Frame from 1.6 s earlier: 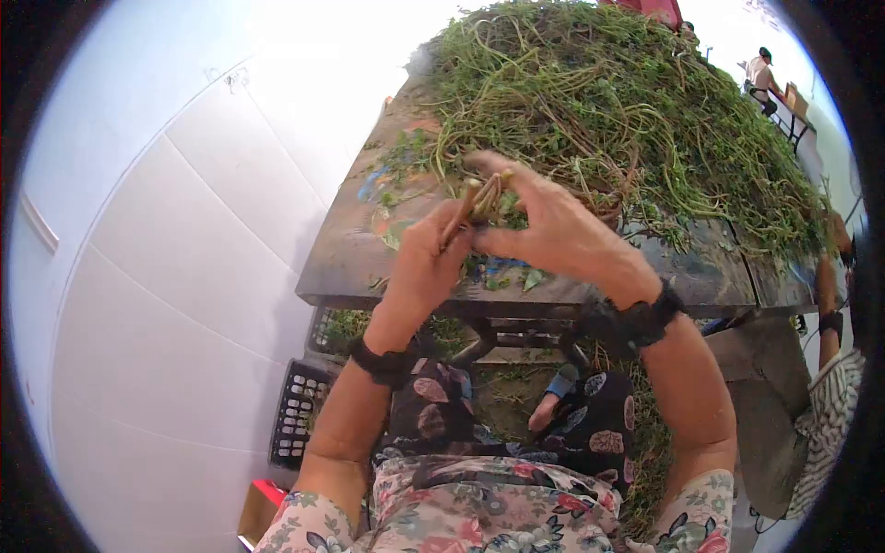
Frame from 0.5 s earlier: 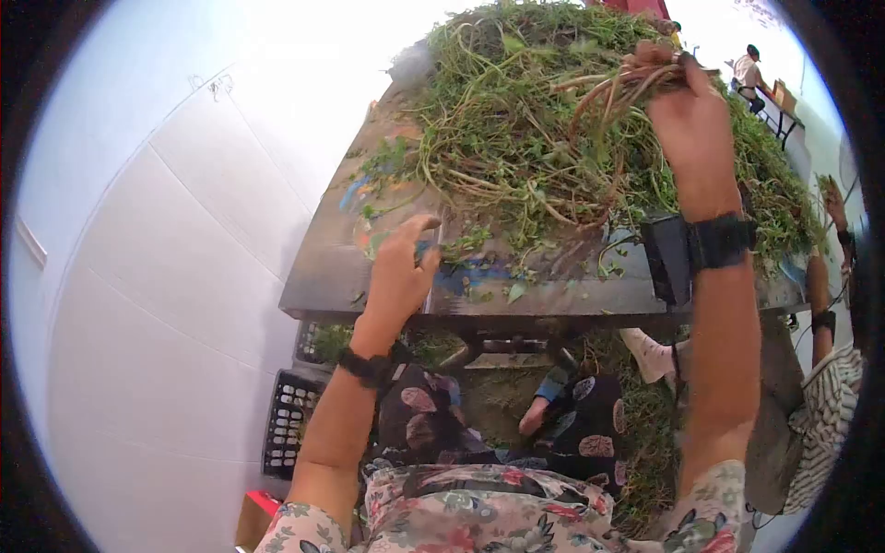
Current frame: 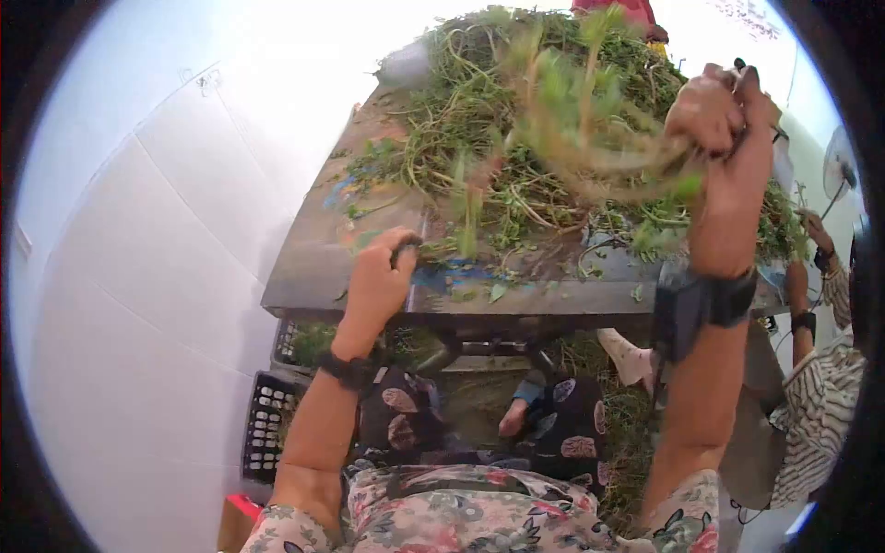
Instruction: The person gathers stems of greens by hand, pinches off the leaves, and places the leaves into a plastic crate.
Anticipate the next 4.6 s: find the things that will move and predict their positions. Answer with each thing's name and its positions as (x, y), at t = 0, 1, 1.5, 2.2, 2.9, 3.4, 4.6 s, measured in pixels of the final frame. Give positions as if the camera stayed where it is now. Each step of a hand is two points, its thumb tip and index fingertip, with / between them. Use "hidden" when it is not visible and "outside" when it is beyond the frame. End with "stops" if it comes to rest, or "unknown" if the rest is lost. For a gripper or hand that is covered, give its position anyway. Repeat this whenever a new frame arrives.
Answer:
bunch of leafy greens with reddish stems: (595, 145) (499, 392) (487, 392) (512, 383) (516, 402) (502, 385) (484, 378)
left hand: (411, 250)/(412, 237) (439, 397)/(445, 359) (505, 409)/(495, 372) (487, 373)/(489, 355) (456, 360)/(460, 349) (528, 392)/(526, 357) (492, 382)/(490, 368)
right hand: (743, 71)/(734, 93) (573, 294)/(551, 302) (528, 328)/(509, 331) (566, 339)/(559, 356) (588, 337)/(573, 372) (512, 355)/(504, 359) (500, 348)/(492, 347)

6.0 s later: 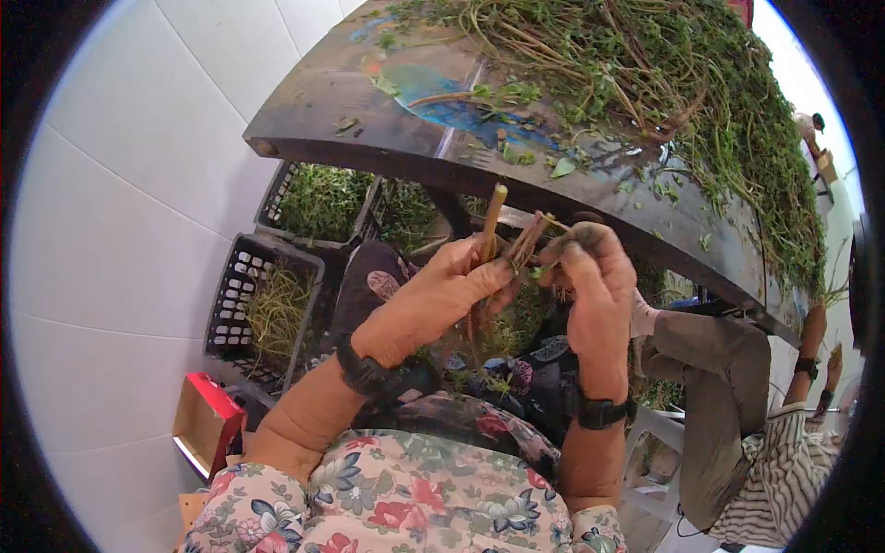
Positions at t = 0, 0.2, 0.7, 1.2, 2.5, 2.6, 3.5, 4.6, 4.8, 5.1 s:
bunch of leafy greens with reddish stems: (491, 283) (480, 285) (463, 282) (449, 272) (464, 286) (464, 290) (444, 291) (442, 284) (438, 282) (460, 285)
left hand: (513, 266)/(514, 270) (499, 263)/(507, 260) (472, 228)/(490, 213) (473, 229)/(473, 214) (495, 243)/(494, 239) (494, 246)/(492, 242) (476, 230)/(480, 235) (468, 220)/(471, 217) (459, 214)/(465, 208) (482, 214)/(489, 215)
right hand: (573, 246)/(565, 236) (644, 234)/(638, 217) (521, 300)/(520, 282) (572, 264)/(568, 256) (533, 303)/(534, 276) (541, 293)/(542, 270) (530, 325)/(521, 306) (524, 320)/(528, 300) (534, 323)/(535, 306) (594, 297)/(592, 283)

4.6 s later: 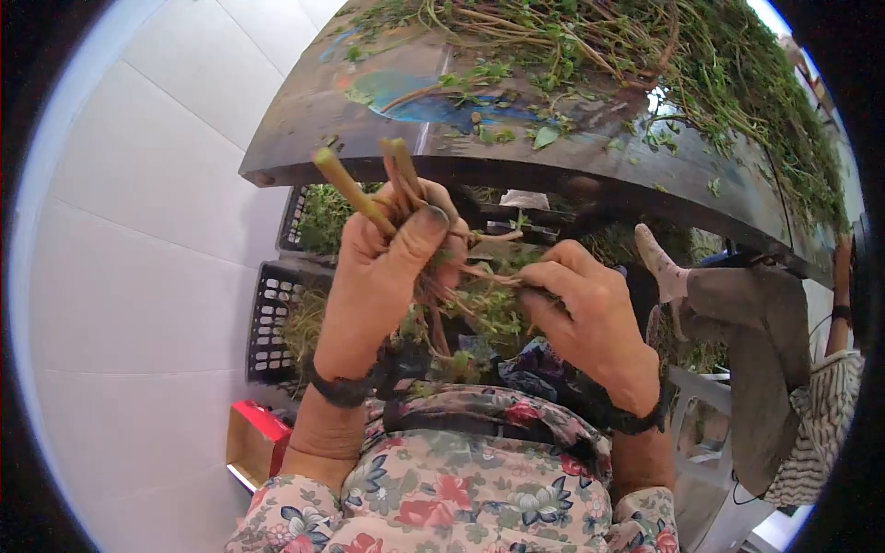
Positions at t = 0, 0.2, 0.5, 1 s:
bunch of leafy greens with reddish stems: (436, 276) (433, 275) (455, 275) (437, 236)
left hand: (441, 209)/(449, 206) (431, 205)/(442, 198) (451, 200)/(463, 200) (401, 153)/(421, 145)
right hand: (531, 300)/(531, 279) (545, 302)/(542, 284) (603, 265)/(598, 250) (638, 264)/(635, 243)

